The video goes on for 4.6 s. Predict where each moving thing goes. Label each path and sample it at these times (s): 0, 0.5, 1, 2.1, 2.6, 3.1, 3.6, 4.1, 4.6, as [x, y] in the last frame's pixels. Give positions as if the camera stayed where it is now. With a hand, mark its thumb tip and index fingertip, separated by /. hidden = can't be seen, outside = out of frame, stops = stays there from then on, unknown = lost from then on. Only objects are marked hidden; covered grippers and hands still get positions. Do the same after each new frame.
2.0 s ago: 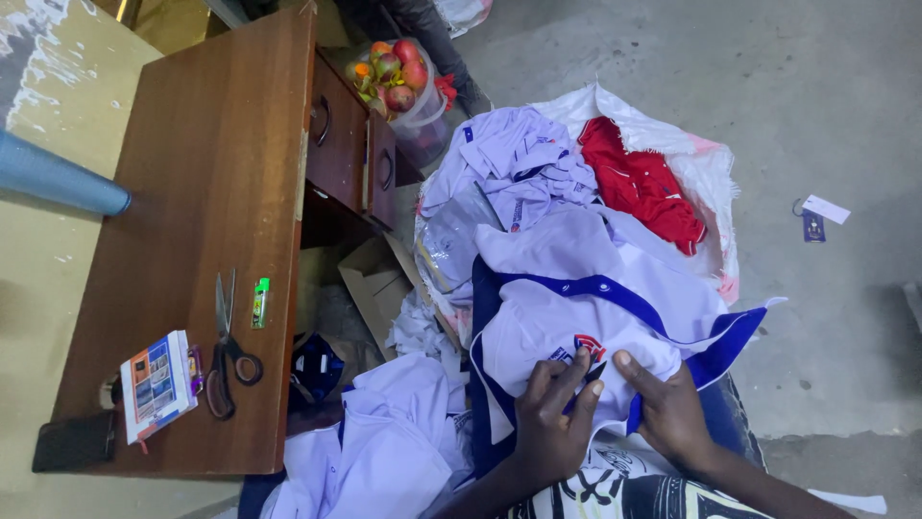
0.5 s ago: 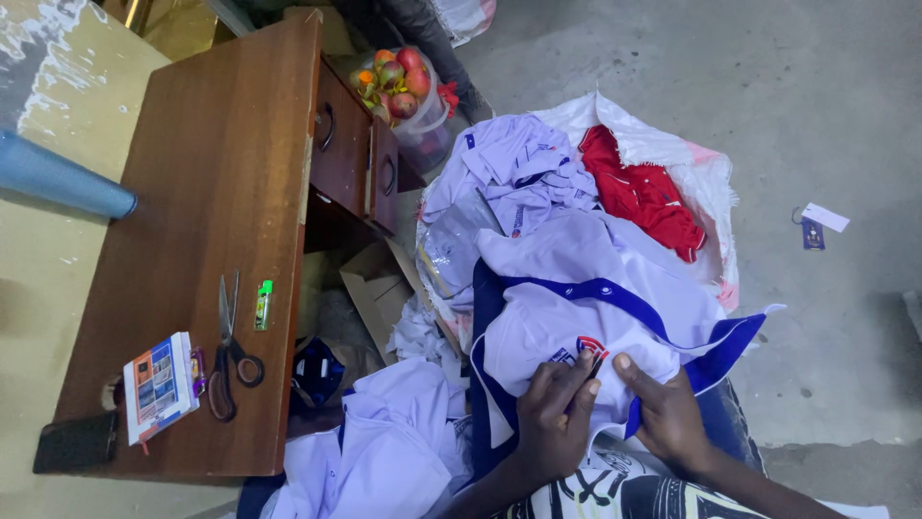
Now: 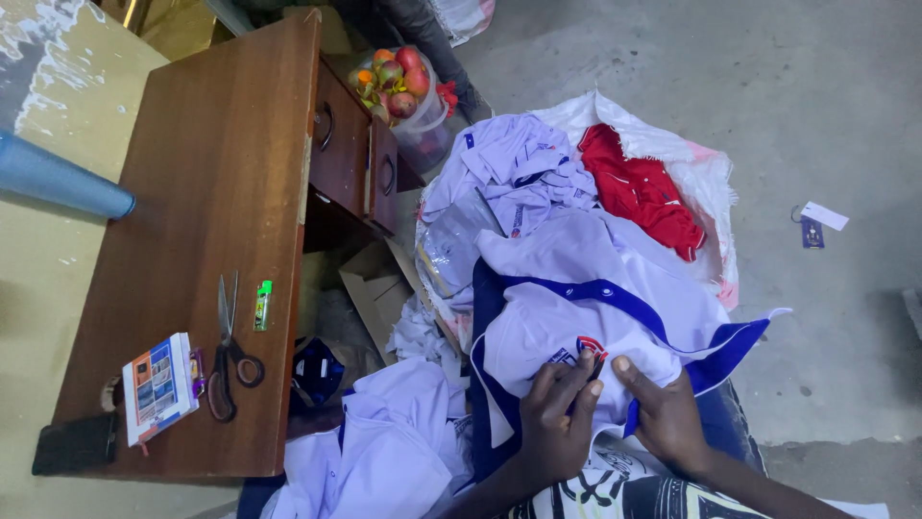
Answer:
right hand: [619, 360]/[614, 349] [621, 362]/[611, 354] [625, 353]/[618, 328] [627, 348]/[617, 329] [627, 348]/[617, 327] [630, 349]/[616, 333] [615, 354]/[619, 322] [617, 353]/[621, 313] [614, 355]/[616, 319]

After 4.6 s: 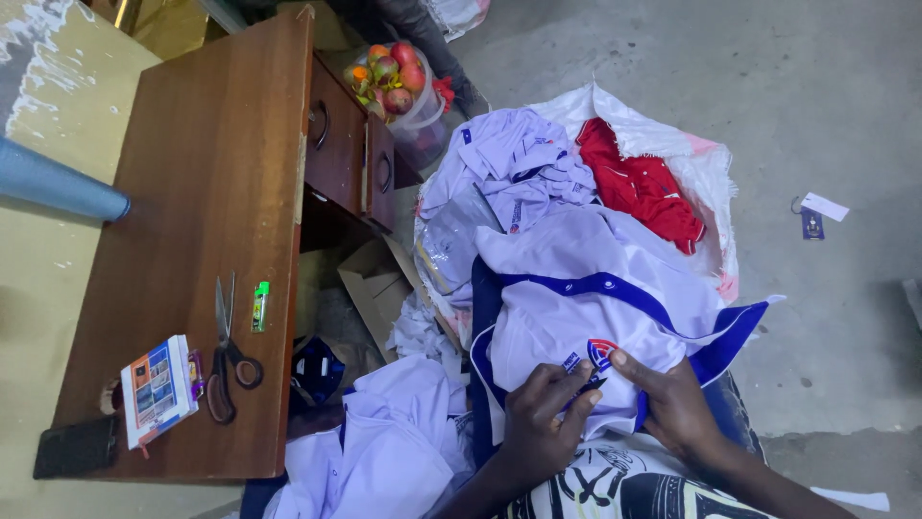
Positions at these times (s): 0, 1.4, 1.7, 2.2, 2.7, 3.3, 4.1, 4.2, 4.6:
purple thread snips: [583, 389] [575, 384] [575, 383] [568, 382] [571, 388] [569, 384] [537, 377] hidden hidden
left hand: [594, 391]/[587, 362] [590, 381]/[578, 354] [591, 380]/[580, 351] [586, 381]/[580, 356] [592, 389]/[586, 362] [586, 386]/[585, 360] [577, 398]/[564, 337] [590, 424]/[601, 413] [540, 366]/[552, 333]
right hand: [611, 354]/[613, 316] [613, 359]/[611, 321] [614, 363]/[616, 319] [609, 365]/[608, 323] [610, 365]/[606, 322] [609, 365]/[605, 321] [619, 351]/[607, 322] [625, 341]/[607, 321] [636, 324]/[605, 318]

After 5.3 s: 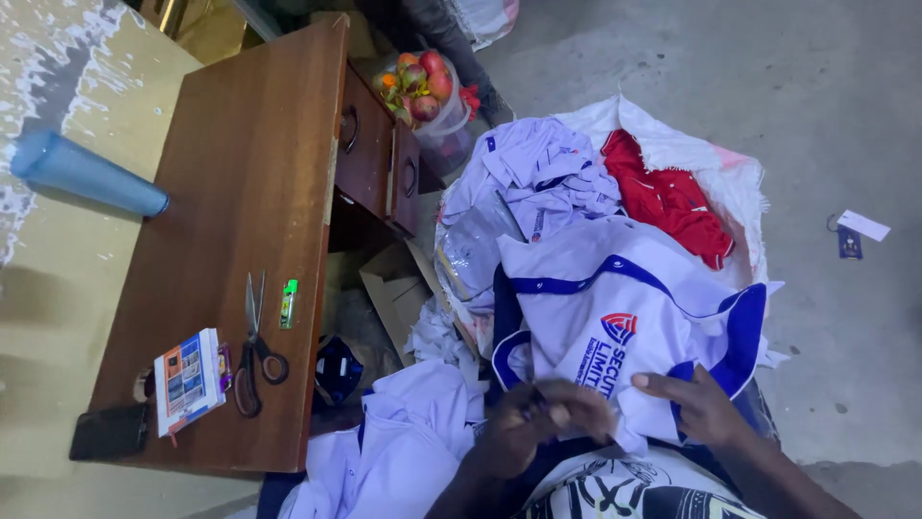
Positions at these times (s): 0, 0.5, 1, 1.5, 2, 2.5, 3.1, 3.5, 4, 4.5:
lavender shirt with blue trim and logo: [627, 303] [623, 309] [616, 311] [608, 313] [613, 309] [610, 316] [609, 318] [612, 309] [612, 308] [617, 303]
purple thread snips: hidden [533, 377] [277, 383] [273, 395] stops
green lighter: [288, 304] [288, 304] [288, 304] [292, 271] [492, 354] [555, 385] [562, 369] [558, 365] [557, 372] [557, 377]
left hand: [562, 403]/[584, 383] [548, 369]/[548, 354] [283, 377]/[264, 363] [292, 285]/[289, 274] [480, 354]/[481, 341] [546, 365]/[554, 389] [551, 357]/[547, 349] [543, 351]/[553, 371] [537, 356]/[542, 379] [545, 367]/[547, 394]
right hand: [649, 408]/[637, 380] [629, 402]/[624, 357] unknown

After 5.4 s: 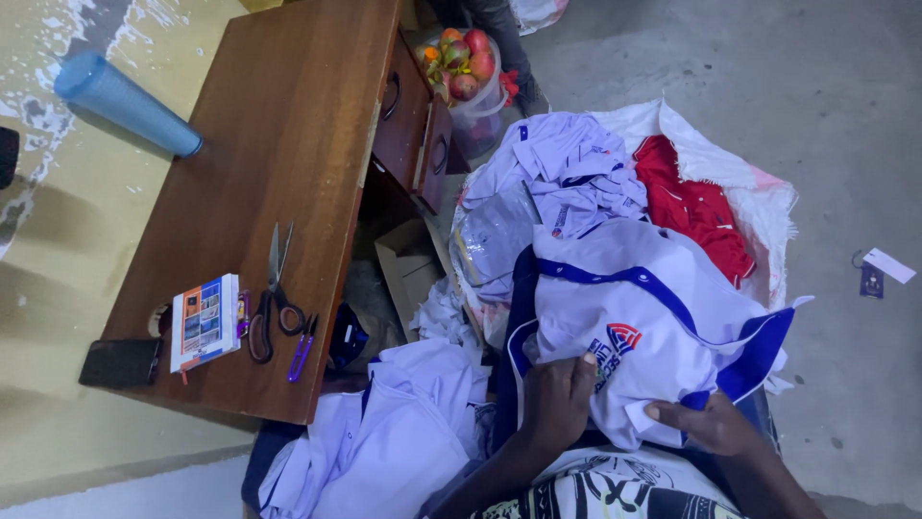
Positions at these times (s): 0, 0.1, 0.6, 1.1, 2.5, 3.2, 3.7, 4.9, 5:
lavender shirt with blue trim and logo: [644, 313] [644, 314] [641, 319] [643, 321] [647, 327] [658, 335] [647, 323] [664, 414] [660, 430]
purple thread snips: [303, 349] [303, 349] [303, 349] [303, 349] [303, 349] [303, 349] [303, 349] [528, 364] [533, 369]
green lighter: [592, 368] [594, 365] [592, 361] [591, 360] [616, 367] [382, 289] [270, 438] stops
left hand: [590, 357]/[586, 388] [591, 356]/[585, 387] [583, 343]/[588, 372] [585, 335]/[590, 368] [597, 354]/[613, 361] [396, 288]/[369, 266] [312, 286]/[291, 272] [541, 340]/[544, 341] [544, 317]/[553, 323]
right hand: [652, 410]/[641, 368] [650, 412]/[638, 367] [639, 419]/[626, 376] [637, 421]/[625, 378] [620, 421]/[609, 387] [682, 411]/[695, 397] [619, 413]/[620, 341] [576, 451]/[573, 405] [569, 471]/[571, 425]

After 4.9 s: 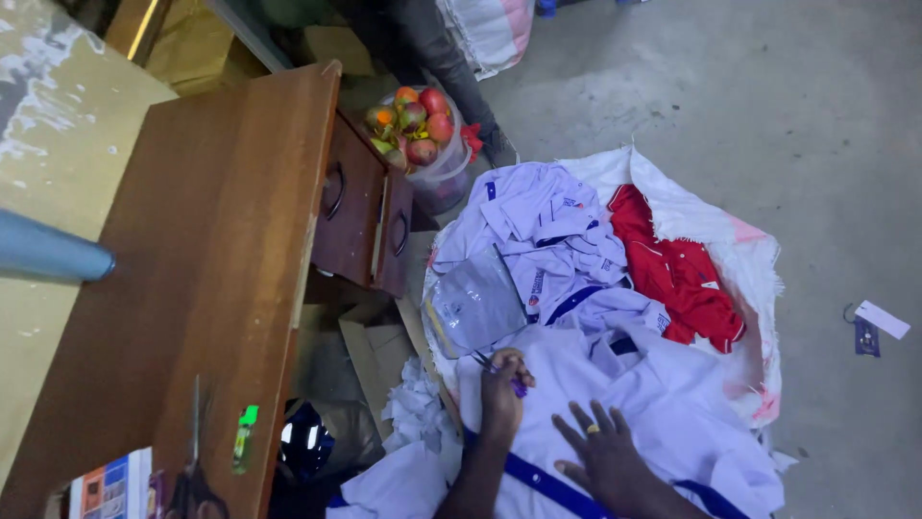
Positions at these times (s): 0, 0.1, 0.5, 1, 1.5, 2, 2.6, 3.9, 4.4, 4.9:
lavender shirt with blue trim and logo: [634, 425] [631, 441] [652, 411] [637, 421] [596, 435] hidden hidden hidden hidden hidden
lavender shirt with blue trim and logo: [605, 308] [605, 308] [605, 308] [597, 294] [662, 386] [670, 361] [695, 337] [706, 332] [716, 335] [737, 334]
purple thread snips: [507, 378] [511, 382] [531, 402] [563, 435] [606, 480] [632, 440] [624, 428] [652, 390] [657, 385] [635, 388]
left hand: [521, 353]/[525, 355] [524, 330]/[533, 336] [569, 324]/[587, 314] [541, 270]/[546, 269] [623, 473]/[629, 486] [650, 446]/[659, 425] [643, 437]/[658, 416] [646, 402]/[647, 369] [654, 398]/[653, 366] [643, 392]/[629, 354]
right hand: [556, 464]/[553, 417] [549, 484]/[551, 437] [561, 454]/[579, 449] [590, 395]/[586, 402] [627, 354]/[621, 346] [662, 474]/[644, 459] [676, 371]/[657, 365] [680, 388]/[676, 364] [681, 374]/[676, 377] [712, 357]/[699, 361]

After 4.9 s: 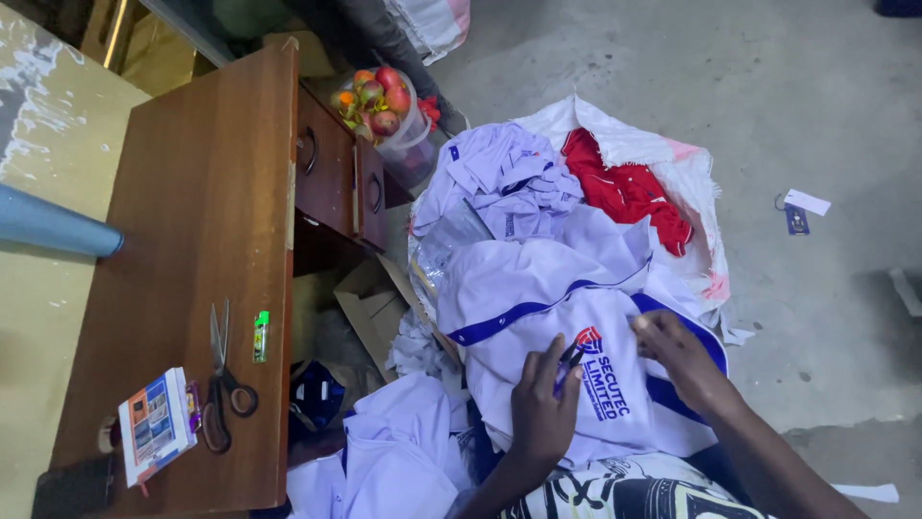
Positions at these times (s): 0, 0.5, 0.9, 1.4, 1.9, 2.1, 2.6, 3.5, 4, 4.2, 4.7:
purple thread snips: [566, 371] [529, 397] [564, 395] [534, 395] [549, 387] [559, 391] [536, 400] [565, 399] stops
left hand: [578, 372]/[560, 338] [553, 383]/[548, 363] [575, 384]/[572, 367] [553, 387]/[554, 392] [575, 384]/[549, 393] [568, 380]/[553, 394] [559, 393]/[557, 373] [569, 412]/[557, 381] [569, 400]/[563, 375] stops
right hand: [638, 322]/[631, 327] [585, 357]/[581, 361] [584, 353]/[594, 366] [584, 356]/[596, 369] [580, 359]/[597, 374] [581, 360]/[616, 379] [599, 339]/[586, 347] stops

